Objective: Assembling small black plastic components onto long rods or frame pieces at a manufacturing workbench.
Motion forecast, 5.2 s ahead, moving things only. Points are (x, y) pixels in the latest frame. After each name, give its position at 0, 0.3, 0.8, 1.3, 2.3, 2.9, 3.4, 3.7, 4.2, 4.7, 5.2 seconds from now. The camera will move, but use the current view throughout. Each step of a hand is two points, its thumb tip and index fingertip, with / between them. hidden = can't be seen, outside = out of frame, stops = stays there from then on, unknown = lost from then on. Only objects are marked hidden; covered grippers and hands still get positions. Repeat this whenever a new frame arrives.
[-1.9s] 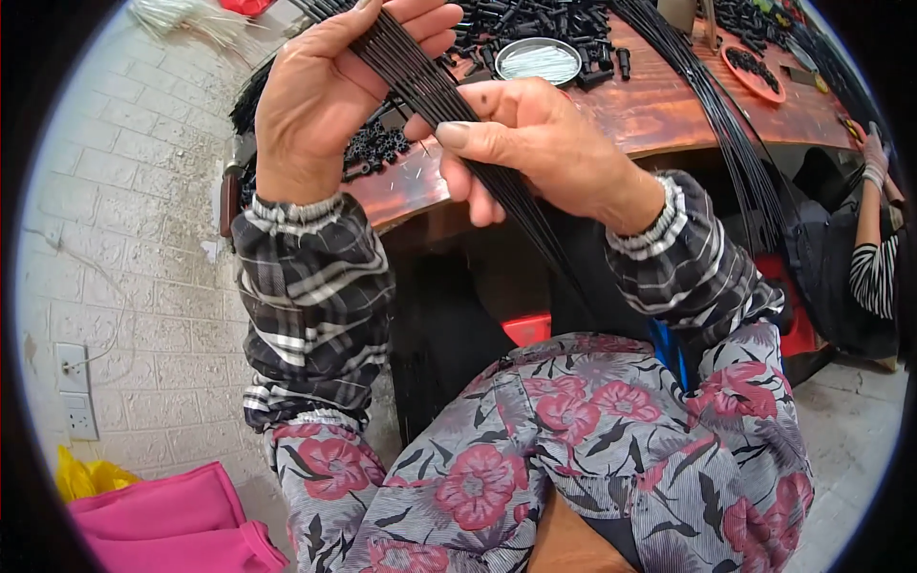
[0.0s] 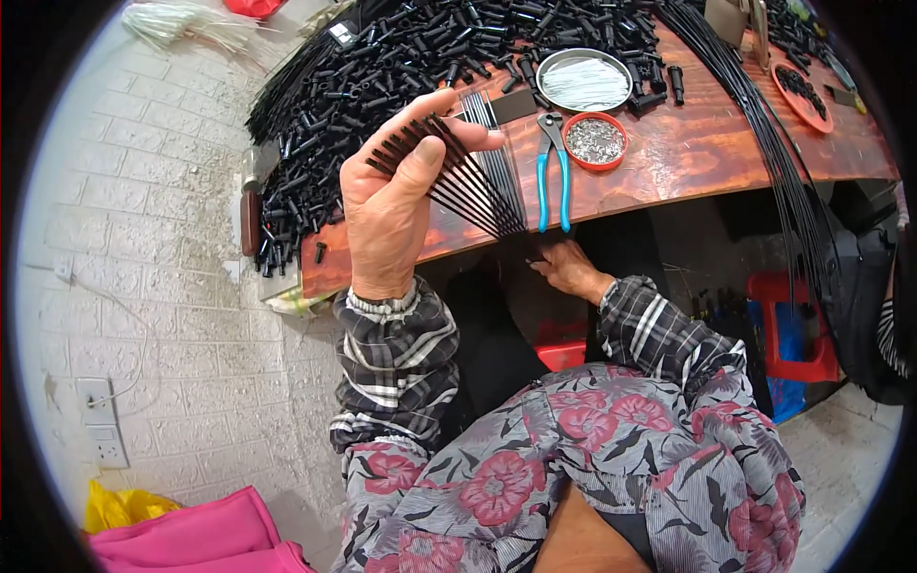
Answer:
bundle of black umbrella ribs: (470, 198) (469, 195) (480, 193) (489, 191) (472, 193) (470, 200) (470, 200) (476, 197) (481, 199) stops
left hand: (441, 149)/(458, 106) (452, 138)/(473, 118) (453, 135)/(470, 107) (453, 157)/(472, 130) (444, 120)/(467, 105) (443, 119)/(468, 104) (445, 118)/(470, 105) (455, 115)/(480, 101) (475, 115)/(487, 100) (484, 108)/(497, 99) (482, 107)/(492, 100)
right hand: (542, 277)/(547, 272) (542, 279)/(546, 270) (611, 183)/(620, 180) (608, 89)/(601, 85) (528, 92)/(476, 90) (523, 94)/(464, 93) (513, 96)/(458, 92) (514, 82)/(463, 86) (508, 80)/(478, 92) (483, 52)/(449, 47) (469, 54)/(434, 51)

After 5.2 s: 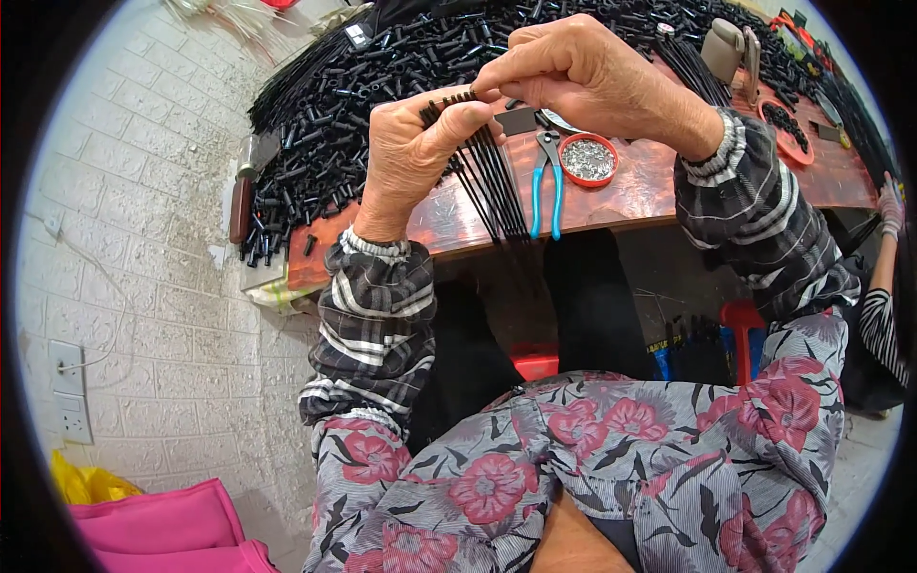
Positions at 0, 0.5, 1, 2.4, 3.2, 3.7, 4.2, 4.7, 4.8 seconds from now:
bundle of black umbrella ribs: (491, 193) (490, 193) (486, 194) (496, 190) (487, 186) (451, 214) (465, 336) (473, 267) (474, 260)
thin silver wire: (464, 93) (459, 92) (451, 97) (471, 92) (477, 97) (444, 171) hidden hidden hidden
left hand: (500, 114)/(507, 110) (500, 114)/(508, 110) (485, 115)/(497, 112) (501, 111)/(510, 112) (482, 116)/(503, 116) (495, 171)/(482, 134) (525, 187)/(520, 151) (522, 190)/(514, 155) (521, 191)/(513, 157)
right hand: (504, 64)/(475, 56) (501, 59)/(484, 53) (497, 58)/(467, 53) (500, 47)/(480, 35) (544, 225)/(542, 194) (486, 257)/(480, 239) (509, 311)/(506, 297) (598, 95)/(597, 91) (599, 94)/(600, 91)

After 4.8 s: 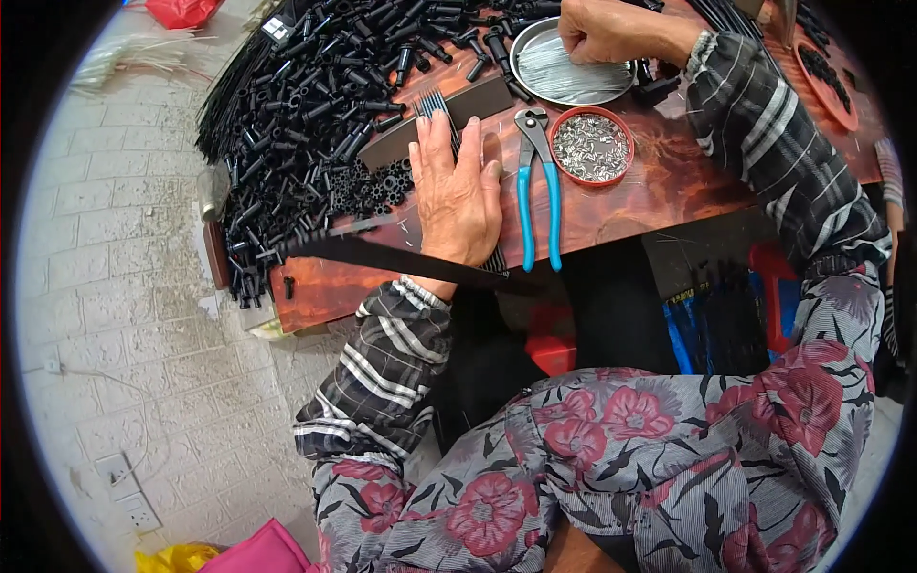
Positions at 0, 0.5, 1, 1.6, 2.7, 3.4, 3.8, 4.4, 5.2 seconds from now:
bundle of black umbrella ribs: (458, 272) (466, 305) (475, 339) hidden (468, 326) (448, 286) (457, 309) (463, 330) (450, 305)
thin silver wire: hidden hidden (442, 526) hidden (415, 480) (320, 280) (348, 377) (399, 494) (320, 359)
right hand: (580, 34)/(580, 29) (502, 52)/(493, 51) (481, 103)/(457, 104) (486, 93)/(463, 101) (567, 35)/(556, 27) (567, 23)/(559, 17) (515, 50)/(501, 47) (478, 93)/(458, 94) (471, 93)/(454, 94)

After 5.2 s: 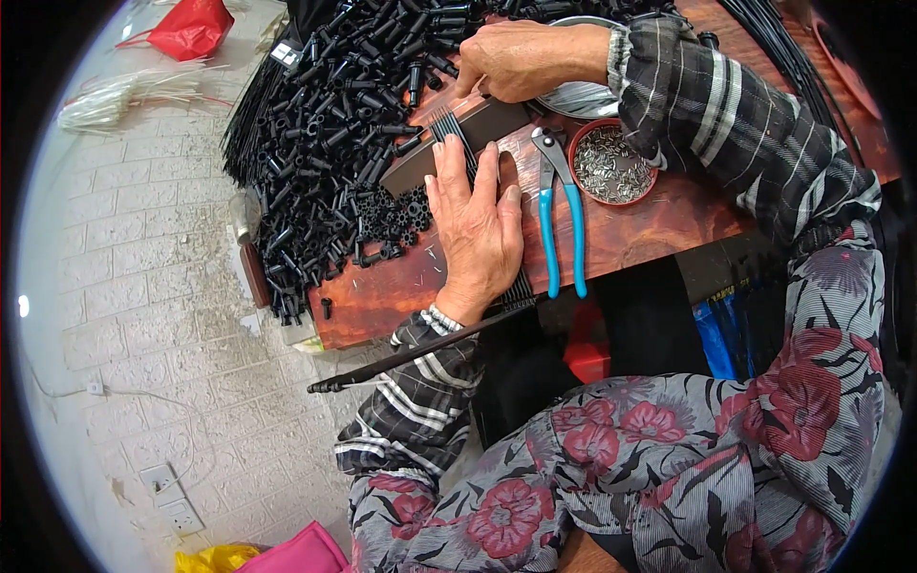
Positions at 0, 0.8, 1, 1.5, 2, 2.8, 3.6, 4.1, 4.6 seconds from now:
bundle of black umbrella ribs: (480, 325) (491, 345) (488, 343) (475, 336) (487, 349) (470, 292) (431, 176) (484, 332) (420, 262)
thin silver wire: (355, 382) (414, 493) (400, 470) (369, 412) (408, 479) (392, 309) (476, 366) (547, 410) (508, 241)
thin silver wire: (449, 106) (444, 108) (441, 108) (434, 111) (436, 111) hidden hidden (546, 402) (489, 243)
left hand: (518, 205)/(497, 163) (523, 205)/(502, 163) (522, 205)/(501, 162) (521, 208)/(500, 165) (521, 205)/(501, 164) (527, 179)/(501, 134) (345, 90)/(437, 74) (314, 246)/(476, 259) (309, 280)/(326, 254)
right hand: (485, 107)/(469, 108) (484, 95)/(466, 102) (476, 86)/(461, 94) (456, 65)/(442, 76) (450, 91)/(466, 84) (564, 337)/(521, 304) (208, 116)/(271, 99) (418, 230)/(417, 200) (424, 388)/(391, 295)

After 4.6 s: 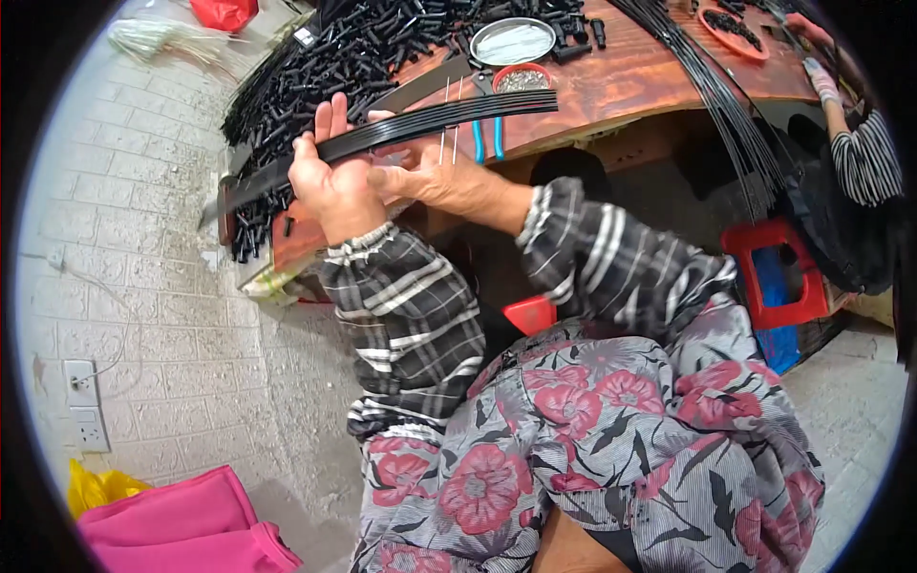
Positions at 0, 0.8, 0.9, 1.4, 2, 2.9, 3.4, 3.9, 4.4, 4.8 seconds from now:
bundle of black umbrella ribs: (394, 130) (487, 190) (473, 200) (452, 192) (512, 305) (552, 285) (510, 305) (495, 308) (487, 310) (499, 303)
thin silver wire: (457, 122) (448, 146) (447, 150) (442, 165) (453, 186) (483, 178) (432, 197) (423, 198) (442, 192) (455, 188)
thin silver wire: (444, 122) (442, 153) (441, 158) (440, 177) (450, 203) (489, 186) (442, 201) (434, 204) (444, 204) (457, 198)
left hand: (305, 150)/(324, 134) (513, 223)/(509, 203) (526, 245)/(529, 238) (390, 206)/(393, 188) (267, 293)/(317, 215) (450, 209)/(465, 200) (433, 232)/(437, 224) (408, 237)/(417, 222) (401, 227)/(423, 211) (358, 223)/(366, 209)
right hand: (380, 191)/(368, 148) (440, 136)/(439, 132) (454, 206)/(464, 198) (471, 244)/(474, 235) (465, 266)/(496, 278) (498, 244)/(507, 263) (455, 261)/(469, 281) (448, 263)/(462, 278) (453, 262)/(462, 286) (469, 252)/(475, 274)

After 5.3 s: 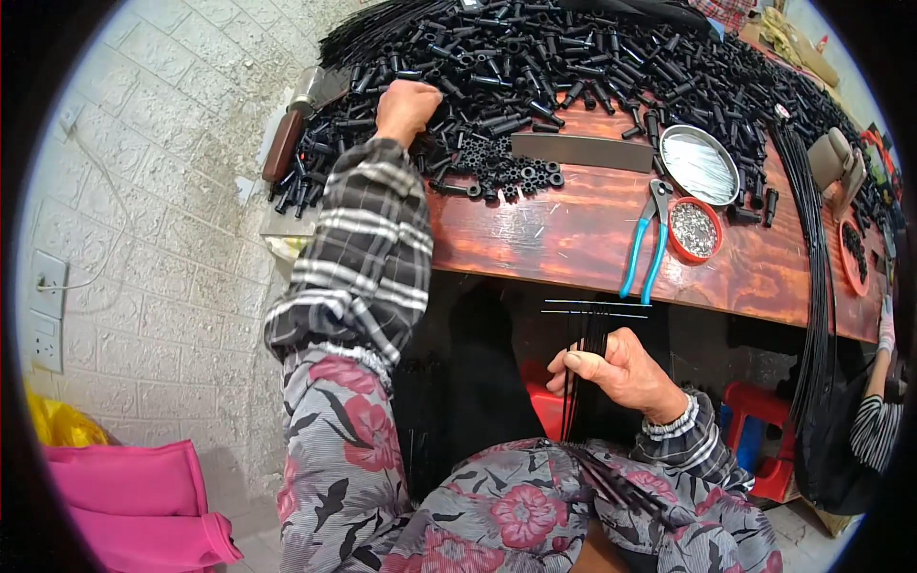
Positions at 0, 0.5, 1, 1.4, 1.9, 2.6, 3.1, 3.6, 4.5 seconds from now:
bundle of black umbrella ribs: (576, 415) (576, 422) (573, 435) (578, 429) (582, 429) (579, 441) (584, 454) (591, 449) (594, 446)
thin silver wire: (596, 302) (610, 300) (608, 316) (601, 305) (599, 304) (594, 293) (612, 292) (608, 294) (614, 287)
thin silver wire: (593, 314) (606, 311) (603, 327) (597, 317) (594, 316) (589, 308) (602, 305) (601, 305) (607, 300)
black plastic runner sleeve: hidden (366, 107) (313, 199) (343, 194) (417, 184) (444, 218) (516, 265) (518, 259) (534, 264)
short black plastic cap: (354, 203) (354, 203) (354, 203) hidden hidden (490, 243) (570, 290) (579, 286) (597, 287)
left hand: (450, 103)/(445, 102) (394, 101)/(378, 84) (339, 198)/(333, 196) (369, 204)/(357, 202) (459, 208)/(451, 207) (493, 242)/(497, 226) (553, 288)/(566, 266) (553, 281)/(567, 256) (567, 288)/(573, 256)

